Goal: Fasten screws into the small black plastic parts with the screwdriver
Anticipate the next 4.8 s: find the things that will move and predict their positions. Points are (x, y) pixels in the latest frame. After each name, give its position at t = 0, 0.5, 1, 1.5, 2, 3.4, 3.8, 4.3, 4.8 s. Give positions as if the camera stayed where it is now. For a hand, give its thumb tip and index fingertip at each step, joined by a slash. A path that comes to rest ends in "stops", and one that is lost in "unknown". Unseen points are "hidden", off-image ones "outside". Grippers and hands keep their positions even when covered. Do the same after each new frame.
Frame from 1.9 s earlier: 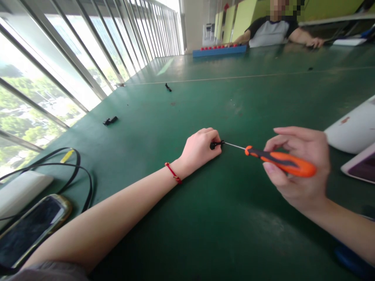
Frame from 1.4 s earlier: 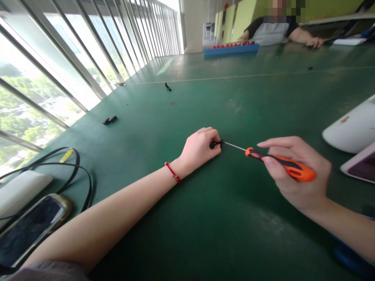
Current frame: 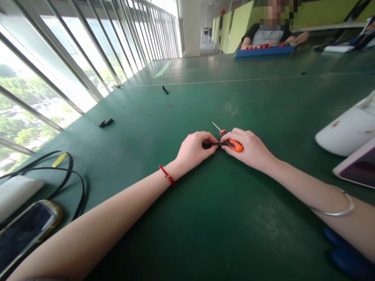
orange and black screwdriver: (228, 138) (229, 137) (228, 140) (233, 134) (232, 137) (230, 139) (230, 138) (246, 136) (268, 156)
small black plastic part: (213, 144) (214, 145) (215, 147) (213, 150) (114, 133) (114, 140) (114, 139) (168, 132) (213, 141)
left hand: (215, 147)/(218, 146) (215, 146)/(216, 146) (217, 148)/(218, 147) (216, 151)/(217, 151) (122, 136)/(119, 137) (113, 141)/(107, 139) (114, 142)/(109, 140) (172, 136)/(170, 133) (217, 145)/(216, 142)
right hand: (223, 147)/(222, 144) (223, 148)/(221, 142) (225, 148)/(222, 145) (230, 142)/(226, 139) (228, 145)/(224, 142) (227, 147)/(223, 144) (227, 147)/(223, 144) (239, 136)/(233, 138) (260, 152)/(259, 156)

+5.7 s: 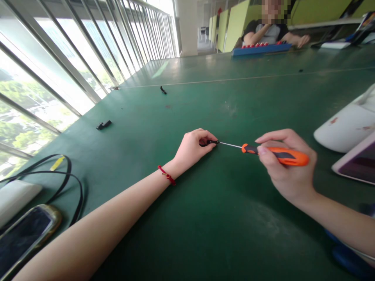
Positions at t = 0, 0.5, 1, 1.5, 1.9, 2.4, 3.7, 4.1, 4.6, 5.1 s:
orange and black screwdriver: (265, 152) (265, 150) (263, 158) (263, 147) (263, 147) hidden (262, 154) (260, 162) (260, 160) (260, 149)
right hand: (256, 149)/(259, 148) (257, 155)/(270, 134) (253, 155)/(253, 147) (257, 154)/(267, 137) (255, 151)/(264, 137) unknown

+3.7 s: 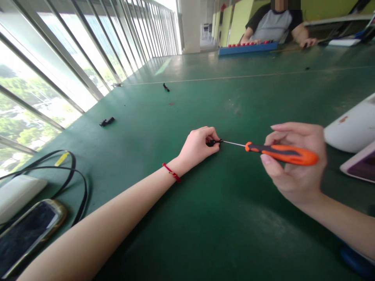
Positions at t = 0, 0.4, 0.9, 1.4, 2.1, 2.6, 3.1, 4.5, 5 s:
orange and black screwdriver: (271, 151) (267, 159) (268, 157) (269, 146) (269, 156) (270, 145) (271, 158) (271, 147) (272, 154)
right hand: (260, 157)/(271, 134) (258, 159)/(267, 137) (260, 156)/(261, 144) (261, 158)/(275, 132) (260, 155)/(263, 142) (261, 158)/(279, 130) (261, 156)/(274, 132) (259, 161)/(280, 129) (261, 153)/(266, 134)

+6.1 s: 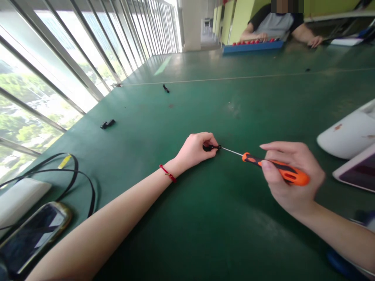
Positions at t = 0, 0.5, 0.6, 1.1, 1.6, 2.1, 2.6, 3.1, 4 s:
orange and black screwdriver: (266, 165) (268, 161) (266, 164) (266, 157) (264, 166) (266, 164) (269, 156) (267, 164) (267, 162)
right hand: (258, 163)/(263, 147) (259, 166)/(274, 141) (258, 164)/(261, 148) (261, 161)/(270, 146) (259, 164)/(262, 149) (261, 161)/(264, 149) (260, 161)/(273, 140) (257, 161)/(260, 150) (257, 165)/(266, 150)

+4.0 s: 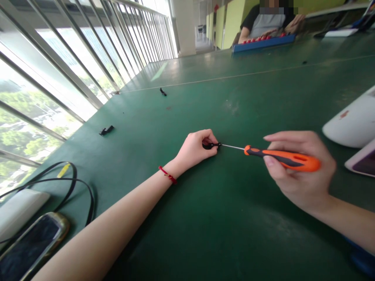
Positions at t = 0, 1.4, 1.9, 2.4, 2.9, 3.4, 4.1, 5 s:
right hand: (261, 160)/(269, 143) (261, 160)/(277, 132) (258, 163)/(281, 129) (257, 160)/(261, 146) (260, 160)/(260, 148) (261, 161)/(277, 132) (259, 158)/(268, 136) (261, 164)/(280, 134)

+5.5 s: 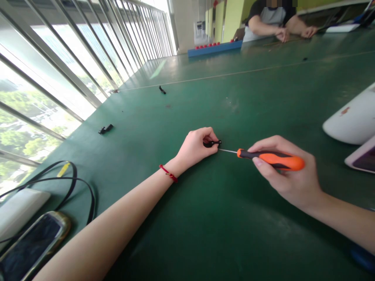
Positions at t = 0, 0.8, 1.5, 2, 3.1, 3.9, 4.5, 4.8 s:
orange and black screwdriver: (262, 157) (265, 160) (266, 153) (264, 166) (264, 166) (264, 157) (265, 163) (265, 165)
right hand: (254, 160)/(254, 155) (255, 163)/(255, 158) (258, 167)/(271, 138) (249, 171)/(249, 156) (250, 168)/(250, 151) (256, 168)/(268, 137) (252, 166)/(251, 153) (252, 168)/(250, 155)

